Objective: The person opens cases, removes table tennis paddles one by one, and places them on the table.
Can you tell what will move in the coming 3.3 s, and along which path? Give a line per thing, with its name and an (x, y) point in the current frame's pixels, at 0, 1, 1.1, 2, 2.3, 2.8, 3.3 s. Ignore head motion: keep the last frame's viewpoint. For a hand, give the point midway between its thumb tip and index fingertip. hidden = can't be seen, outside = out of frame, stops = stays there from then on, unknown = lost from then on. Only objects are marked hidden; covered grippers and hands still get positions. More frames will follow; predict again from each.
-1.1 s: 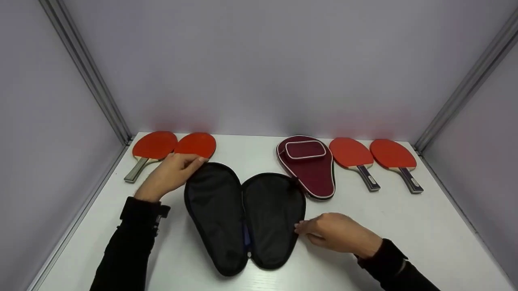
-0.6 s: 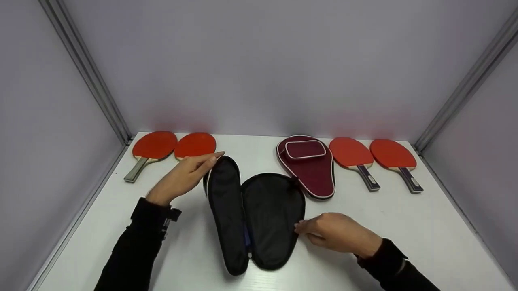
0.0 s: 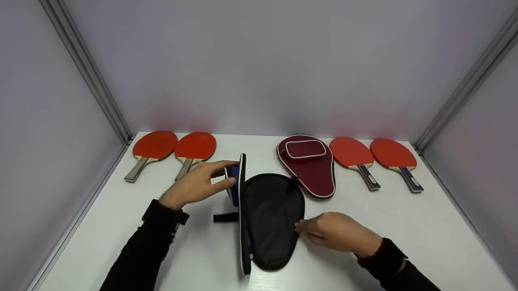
blue paddle case with black lining: (261, 218) (266, 216) (266, 217) (257, 228) (256, 228) (257, 224) (253, 201)
left hand: (238, 171) (252, 183) (253, 183) (258, 199) (266, 220) (265, 266) (261, 235)
right hand: (302, 231) (301, 232) (301, 231) (298, 223) (300, 222) (301, 220) (302, 219)

